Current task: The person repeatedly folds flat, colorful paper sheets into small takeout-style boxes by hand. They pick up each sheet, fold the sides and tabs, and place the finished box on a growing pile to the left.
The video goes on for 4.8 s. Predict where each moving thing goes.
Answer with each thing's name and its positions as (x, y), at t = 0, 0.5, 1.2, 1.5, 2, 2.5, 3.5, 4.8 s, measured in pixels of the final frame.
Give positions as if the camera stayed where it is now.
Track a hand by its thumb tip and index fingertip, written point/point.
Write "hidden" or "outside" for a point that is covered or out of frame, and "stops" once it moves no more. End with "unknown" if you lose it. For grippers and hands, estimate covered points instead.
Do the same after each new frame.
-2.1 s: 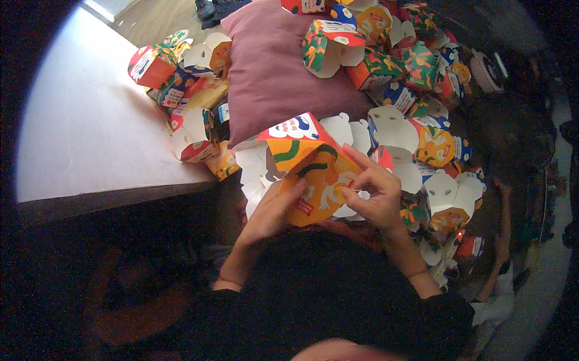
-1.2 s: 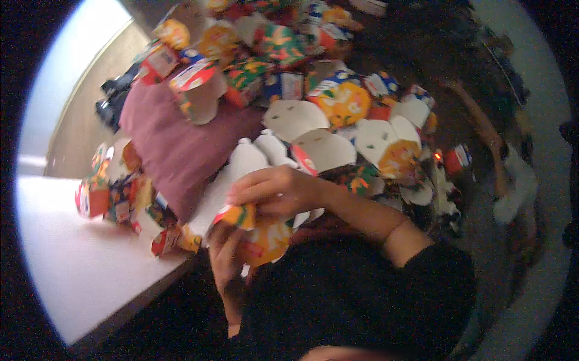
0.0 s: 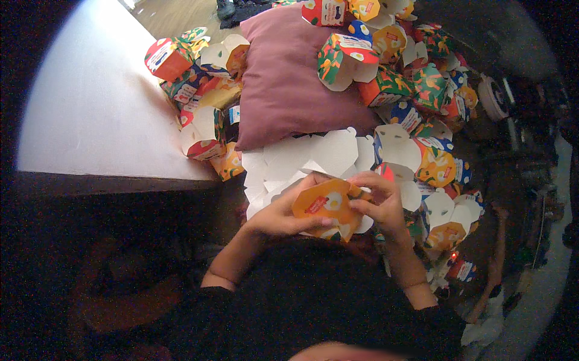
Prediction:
colorful paper takeout box: (327, 208) (221, 115) (218, 92) stops
colorful paper takeout box: (303, 167) (303, 167) (311, 180) (311, 182) (317, 171) (311, 185) (326, 211) (320, 159)
left hand: (330, 225)/(334, 189) (224, 163)/(208, 142) (286, 190)/(264, 169) (300, 193)/(288, 172) (309, 220)/(321, 190) (313, 192)/(318, 175) (329, 211)/(331, 193) (332, 177)/(347, 166)
right hand: (350, 207)/(345, 170) (360, 190)/(371, 151) (350, 189)/(352, 175) (348, 187)/(345, 179) (350, 202)/(359, 192) (342, 212)/(349, 194) (366, 183)/(361, 168) (356, 196)/(355, 173)

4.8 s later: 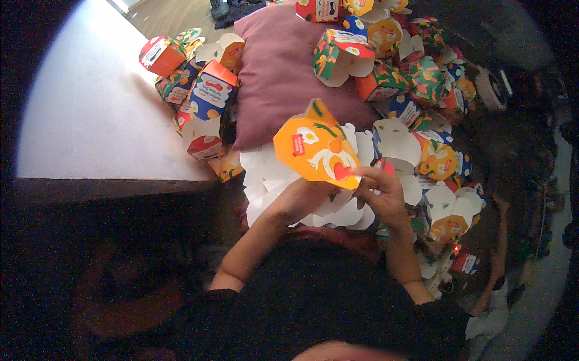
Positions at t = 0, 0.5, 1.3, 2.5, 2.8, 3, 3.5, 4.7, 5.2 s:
colorful paper takeout box: (318, 155) (305, 164) (321, 184) (336, 214) (332, 202) (325, 200) (170, 77) (171, 65) (171, 65)
colorful paper takeout box: hidden hidden hidden (300, 169) (300, 169) (300, 169) (315, 180) (291, 167) (302, 168)
left hand: (332, 173)/(346, 162) (326, 199)/(329, 184) (326, 191)/(314, 154) (331, 213)/(335, 186) (337, 210)/(329, 166) (328, 219)/(323, 175) (289, 175)/(269, 146) (306, 227)/(315, 184) (318, 204)/(321, 181)
right hand: (357, 191)/(355, 168) (341, 199)/(353, 188) (342, 213)/(354, 149) (367, 196)/(356, 183) (358, 188)/(349, 172) (357, 186)/(352, 162) (344, 190)/(362, 172) (336, 212)/(342, 200) (337, 204)/(349, 194)

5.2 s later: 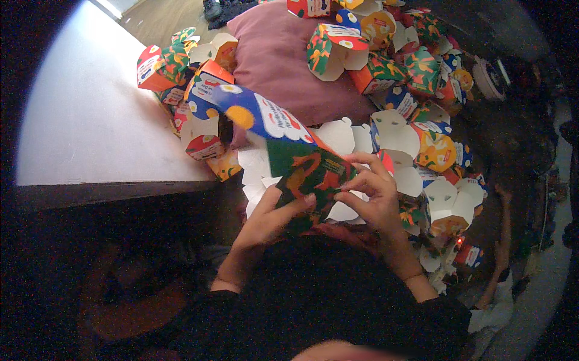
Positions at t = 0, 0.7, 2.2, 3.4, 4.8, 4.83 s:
colorful paper takeout box: (294, 162) (341, 199) (322, 155) (323, 174) (318, 201) (318, 201)
left hand: (314, 198)/(318, 176) (324, 200)/(334, 177) (331, 185)/(343, 172) (316, 185)/(308, 158) (319, 199)/(323, 178) (320, 201)/(324, 178)
right hand: (335, 198)/(347, 188) (355, 172)/(346, 154) (354, 193)/(350, 177) (341, 204)/(359, 136) (349, 197)/(338, 172) (349, 195)/(339, 170)

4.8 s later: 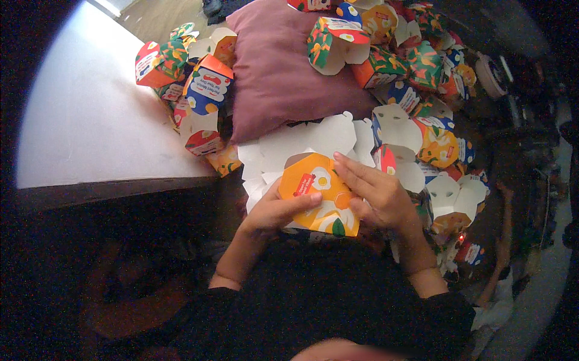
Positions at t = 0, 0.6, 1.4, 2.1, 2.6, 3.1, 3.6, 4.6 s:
colorful paper takeout box: (318, 197) (178, 124) (172, 108) stops
colorful paper takeout box: (303, 149) (303, 149) (314, 172) (303, 167) (322, 192) (331, 204) (330, 208) (314, 189)
left hand: (320, 197)/(325, 174) (193, 148)/(138, 162) (314, 191)/(315, 166) (314, 190)/(324, 183) (318, 199)/(320, 169) (321, 209)/(328, 173) (322, 202)/(330, 182) (316, 203)/(310, 167)
right hand: (351, 191)/(340, 166) (355, 166)/(367, 148) (345, 173)/(340, 162) (337, 194)/(346, 187) (342, 196)/(355, 156) (358, 172)/(348, 155) (360, 190)/(348, 181) (350, 180)/(345, 155)

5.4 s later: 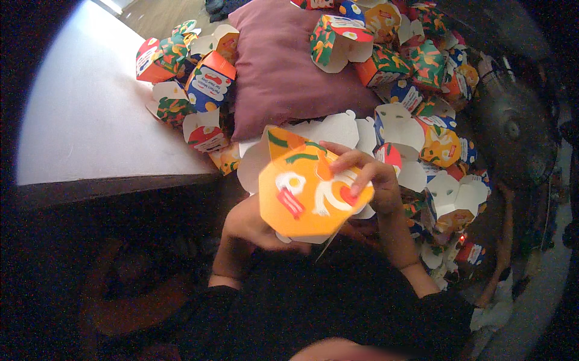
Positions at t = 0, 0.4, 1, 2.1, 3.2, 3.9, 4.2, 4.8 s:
colorful paper takeout box: (309, 185) (307, 165) (319, 194) (327, 203) (199, 113) stops
colorful paper takeout box: (317, 146) (317, 146) (317, 146) (317, 146) (316, 170) (294, 164) (300, 161) (324, 208)
left hand: (307, 235)/(318, 213) (312, 192)/(317, 175) (326, 195)/(321, 158) (329, 216)/(324, 177) (307, 193)/(306, 164) (289, 193)/(306, 172) (311, 198)/(318, 182) (331, 221)/(334, 198)
right hand: (353, 201)/(350, 195) (339, 188)/(347, 182) (343, 181)/(352, 149) (350, 195)/(343, 172) (352, 177)/(341, 165) (335, 204)/(339, 193) (336, 197)/(343, 189) (347, 194)/(336, 166)

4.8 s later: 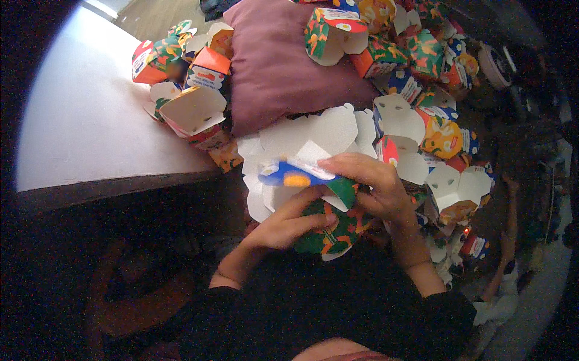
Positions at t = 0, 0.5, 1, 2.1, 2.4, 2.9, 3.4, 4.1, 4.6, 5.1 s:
colorful paper takeout box: (321, 203) (324, 196) (321, 192) (311, 164) (308, 151) (319, 165) (331, 187) (333, 210) (329, 203) (168, 96)
left hand: (329, 216)/(332, 192) (319, 195)/(325, 179) (322, 194)/(326, 173) (266, 161)/(315, 145) (318, 178)/(326, 172) (313, 186)/(318, 168) (327, 208)/(335, 183) (331, 205)/(334, 187) (332, 209)/(330, 181) (147, 141)/(122, 143)
right hand: (344, 188)/(333, 159) (359, 172)/(349, 157) (356, 180)/(346, 162) (343, 193)/(346, 182) (337, 182)/(346, 175) (346, 196)/(367, 139) (350, 184)/(346, 146) (366, 198)/(352, 184) (355, 190)/(348, 168) (349, 159)/(367, 136)

